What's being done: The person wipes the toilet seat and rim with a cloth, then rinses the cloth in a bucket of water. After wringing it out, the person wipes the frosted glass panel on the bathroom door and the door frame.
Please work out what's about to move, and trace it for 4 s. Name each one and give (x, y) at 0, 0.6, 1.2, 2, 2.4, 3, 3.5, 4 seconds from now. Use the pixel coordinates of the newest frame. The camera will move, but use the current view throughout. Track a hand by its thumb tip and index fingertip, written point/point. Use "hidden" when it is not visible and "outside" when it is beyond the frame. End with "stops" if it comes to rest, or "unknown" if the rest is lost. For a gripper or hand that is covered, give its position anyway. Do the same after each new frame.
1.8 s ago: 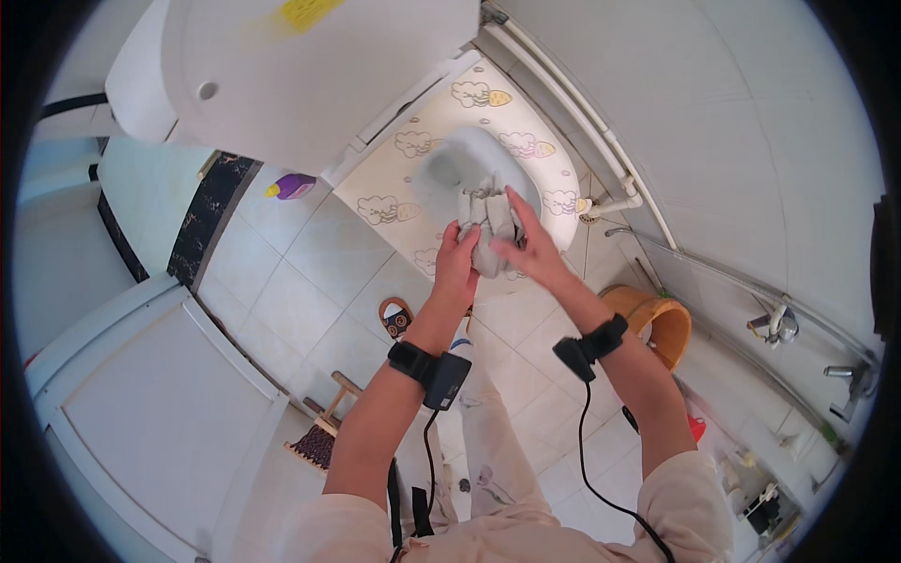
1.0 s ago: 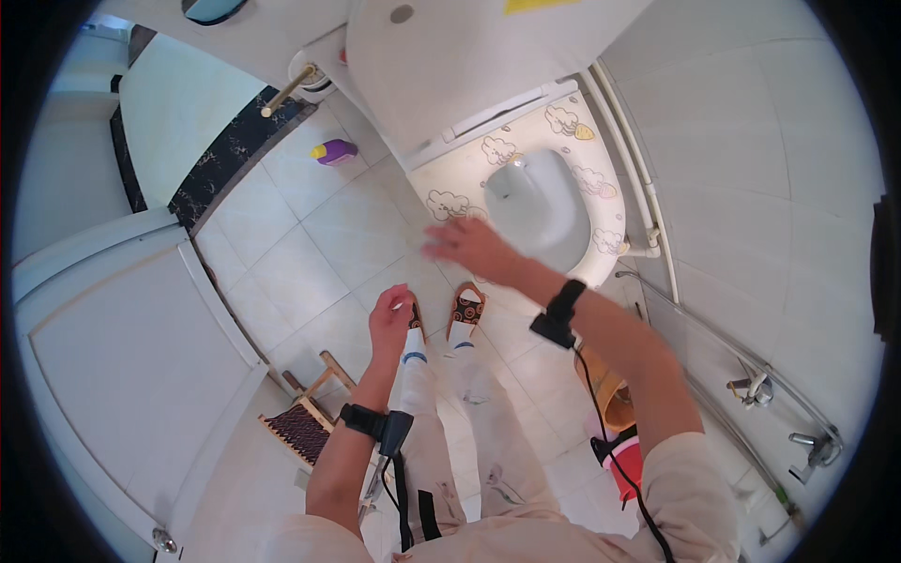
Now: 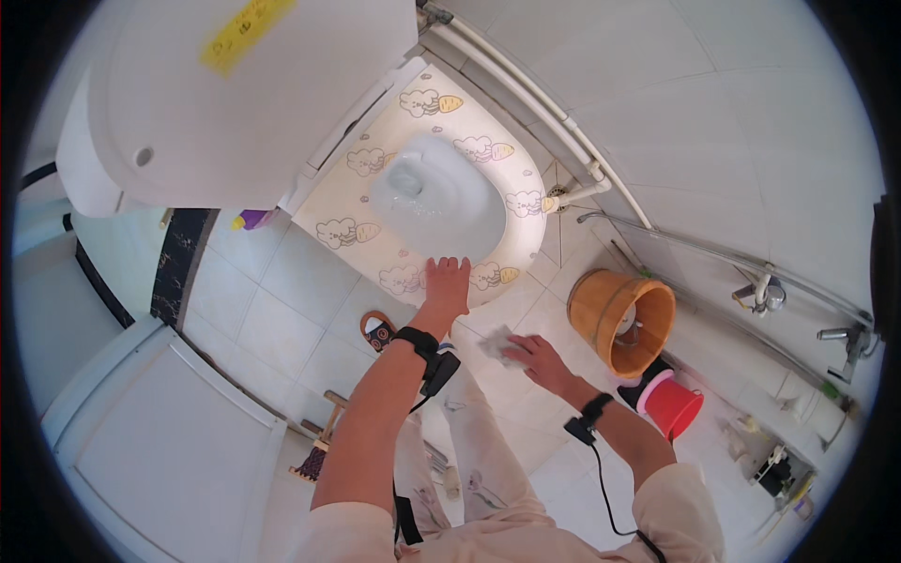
light grey cloth: (501, 346) (595, 400) (608, 405) (600, 495) (630, 509) (670, 484) (688, 441) (687, 415)
cream cartoon-patterned toilet seat: (427, 187) (474, 158) (297, 53) (296, 72) stops
dark-handled scrub brush: (681, 411) (681, 411) (681, 411) (681, 411) (681, 411) (681, 411) (681, 411) (676, 431)
left hand: (466, 301)/(467, 261) (383, 301)/(392, 188) (155, 130)/(130, 56) (362, 188)/(336, 152) (631, 413)/(632, 403) (672, 481)/(670, 472) (683, 430)/(679, 425) (673, 421)/(669, 416)
right hand: (530, 367)/(507, 349) (602, 416)/(602, 398) (614, 419)/(617, 398) (599, 502)/(611, 493) (633, 511)/(643, 505) (681, 502)/(682, 491) (696, 458)/(699, 454) (661, 440)/(665, 437)

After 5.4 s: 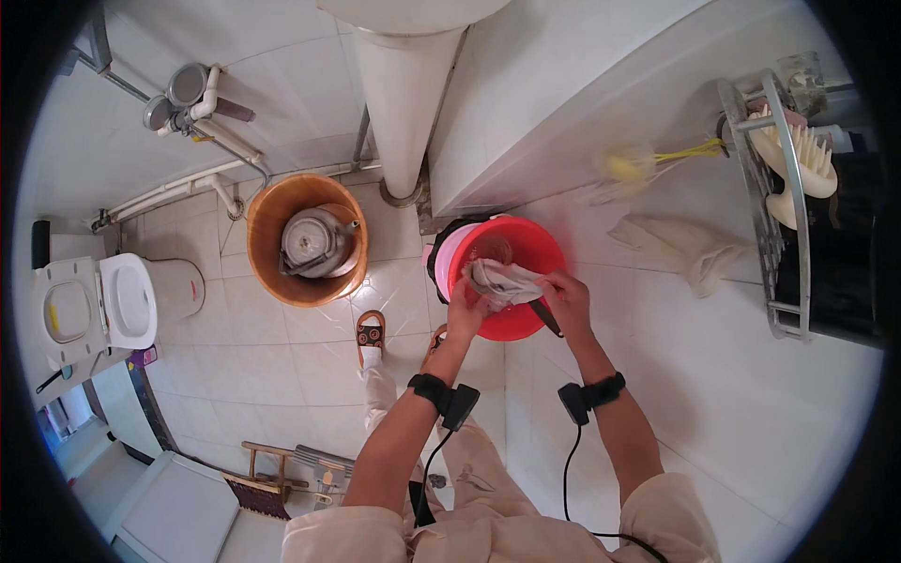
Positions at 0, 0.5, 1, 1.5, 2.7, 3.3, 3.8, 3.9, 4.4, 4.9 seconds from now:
light grey cloth: (504, 283) (540, 283) (533, 288) (624, 326) (521, 285) (490, 272) (513, 278) (511, 278) (530, 272) (496, 271)
left hand: (489, 298)/(475, 278) (480, 295)/(480, 284) (431, 302)/(431, 296) (511, 309)/(514, 273) (518, 325)/(525, 305) (482, 311)/(479, 303) (496, 301)/(494, 296) (485, 296)/(482, 287) (471, 301)/(468, 307) (467, 307)/(464, 304)
right hand: (543, 285)/(539, 283) (609, 293)/(603, 286) (664, 314)/(659, 305) (707, 375)/(706, 369) (565, 313)/(564, 279) (501, 286)/(507, 279) (538, 277)/(539, 262) (538, 278)/(541, 263) (577, 257)/(567, 243) (501, 293)/(503, 279)

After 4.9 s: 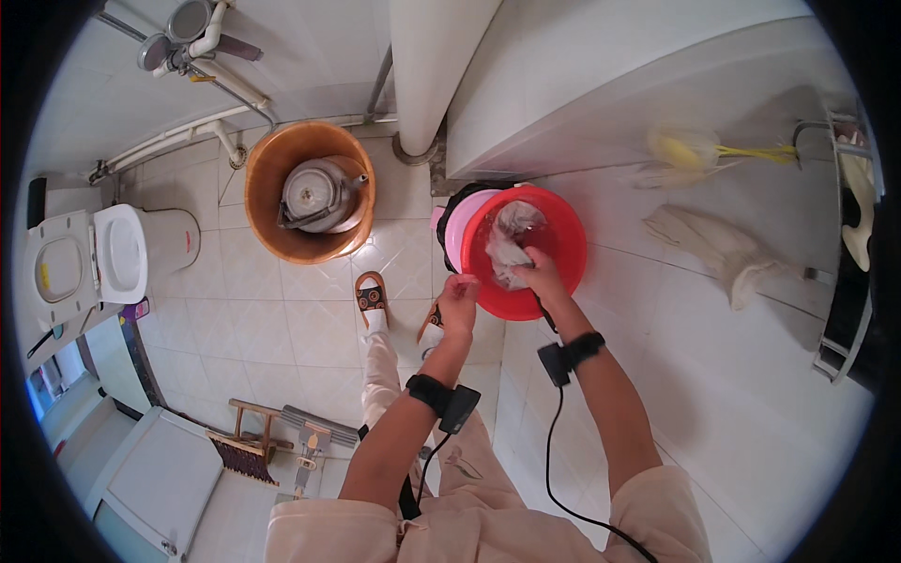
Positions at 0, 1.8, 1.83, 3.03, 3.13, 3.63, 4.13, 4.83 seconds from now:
light grey cloth: (510, 245) (513, 264) (514, 264) (503, 248) (499, 249) (525, 262) (516, 268) (504, 254)
dark-handled scrub brush: (548, 318) (552, 248) (554, 246) (573, 290) (573, 290) (573, 290) (573, 290) (549, 275)
left hand: (474, 280)/(471, 277) (553, 295)/(544, 273) (557, 299)/(548, 275) (517, 272)/(516, 258) (521, 276)/(516, 258) (510, 274)/(501, 265) (510, 279)/(525, 278) (498, 282)/(500, 280)
right hand: (512, 269)/(515, 254) (557, 282)/(561, 278) (560, 280)/(562, 272) (522, 271)/(526, 248) (510, 253)/(514, 234) (552, 250)/(556, 251) (554, 300)/(560, 262) (515, 268)/(520, 254)

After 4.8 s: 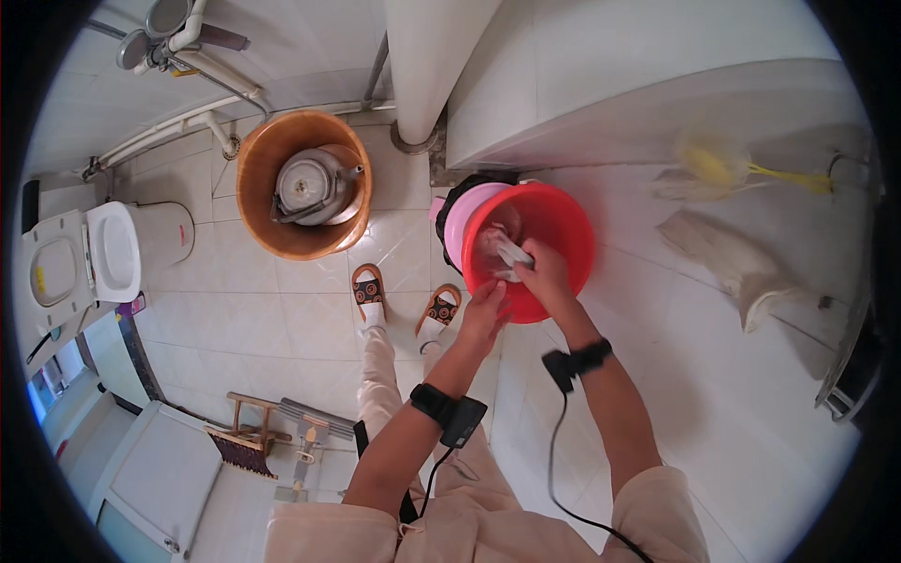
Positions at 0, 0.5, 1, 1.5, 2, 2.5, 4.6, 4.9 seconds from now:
light grey cloth: (507, 253) (502, 267) (500, 232) (509, 280) (509, 281) (494, 244) (552, 288) (553, 289)
dark-handled scrub brush: (554, 280) (540, 270) (534, 261) stops
left hand: (500, 283)/(502, 280) (511, 273)/(505, 258) (497, 263)/(485, 252) (500, 249)/(509, 244) (490, 255)/(502, 255) (491, 253)/(484, 244) (539, 278)/(572, 293) (556, 293)/(573, 295)
right hand: (518, 268)/(524, 254) (543, 307)/(552, 280) (497, 256)/(495, 240) (508, 308)/(511, 290) (514, 258)/(515, 265) (506, 247)/(504, 229) (572, 253)/(544, 239) (548, 240)/(550, 246)

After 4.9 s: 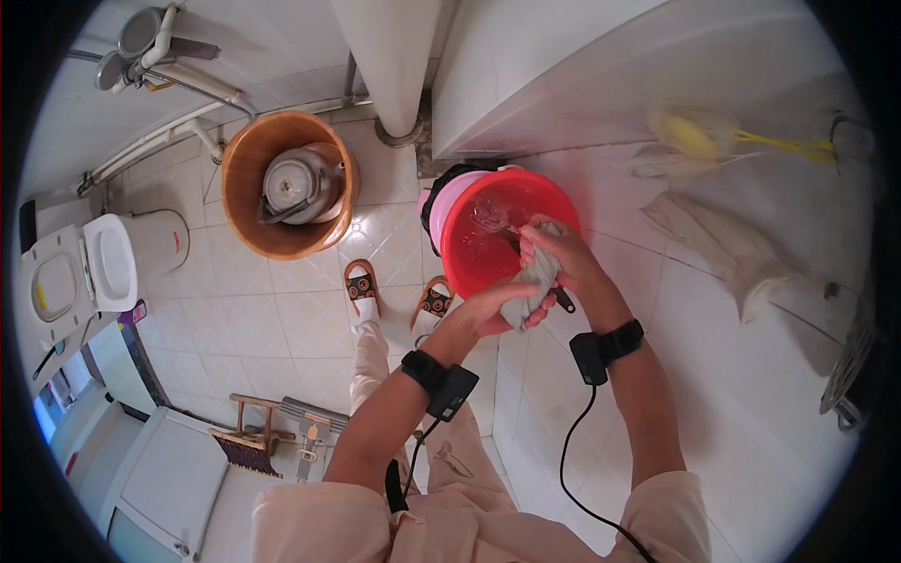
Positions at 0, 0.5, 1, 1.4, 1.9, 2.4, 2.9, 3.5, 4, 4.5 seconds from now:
light grey cloth: (535, 279) (533, 264) (530, 282) (562, 330) (546, 292) (533, 265) (532, 264) (457, 309) (275, 375) (182, 456)
left hand: (536, 283)/(557, 284) (551, 282)/(535, 267) (534, 278)/(546, 271) (539, 310)/(579, 320) (561, 319)/(563, 304) (546, 283)/(532, 276) (541, 287)/(526, 273) (449, 338)/(443, 305) (293, 387)/(285, 369) (182, 462)/(190, 444)
right hand: (527, 228)/(530, 234) (516, 219)/(518, 232) (542, 230)/(517, 211) (601, 331)/(575, 313) (525, 244)/(521, 241) (524, 223)/(519, 227) (525, 227)/(521, 230) (498, 298)/(489, 283) (330, 414)/(326, 396) (203, 471)/(191, 447)

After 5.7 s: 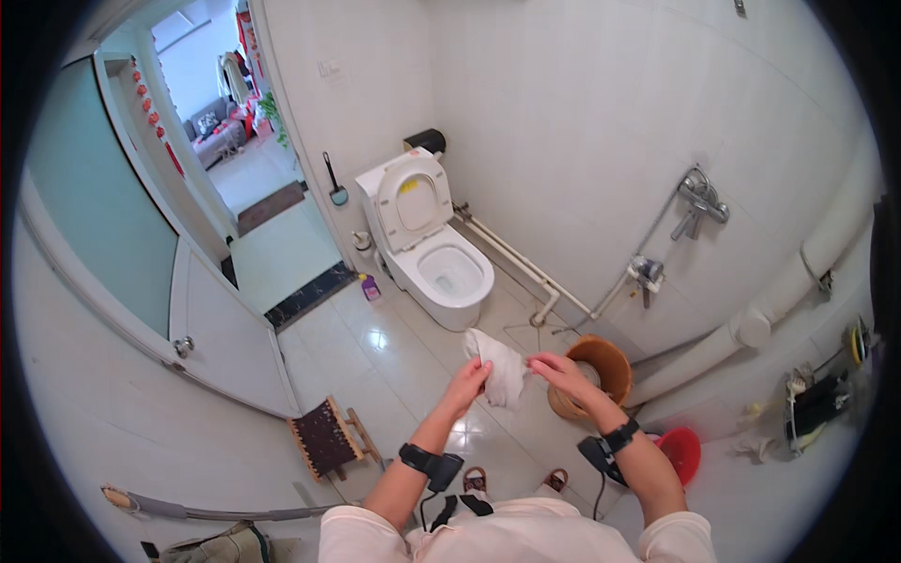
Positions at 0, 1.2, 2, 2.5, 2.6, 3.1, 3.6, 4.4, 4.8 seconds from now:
light grey cloth: (496, 367) (431, 344) (378, 301) (305, 271) (297, 270) (256, 270) (232, 265) (195, 237) (250, 265)
left hand: (493, 366)/(498, 361) (404, 342)/(411, 338) (346, 326)/(337, 320) (281, 307)/(270, 299) (270, 305)/(261, 297) (225, 288)/(219, 287) (210, 304)/(207, 302) (172, 268)/(178, 271) (231, 292)/(232, 301)
right hand: (532, 366)/(531, 359) (464, 309)/(452, 309) (379, 256)/(371, 257) (322, 231)/(312, 230) (314, 225)/(306, 225) (268, 238)/(260, 231) (238, 224)/(233, 228) (207, 204)/(202, 212) (244, 238)/(242, 246)

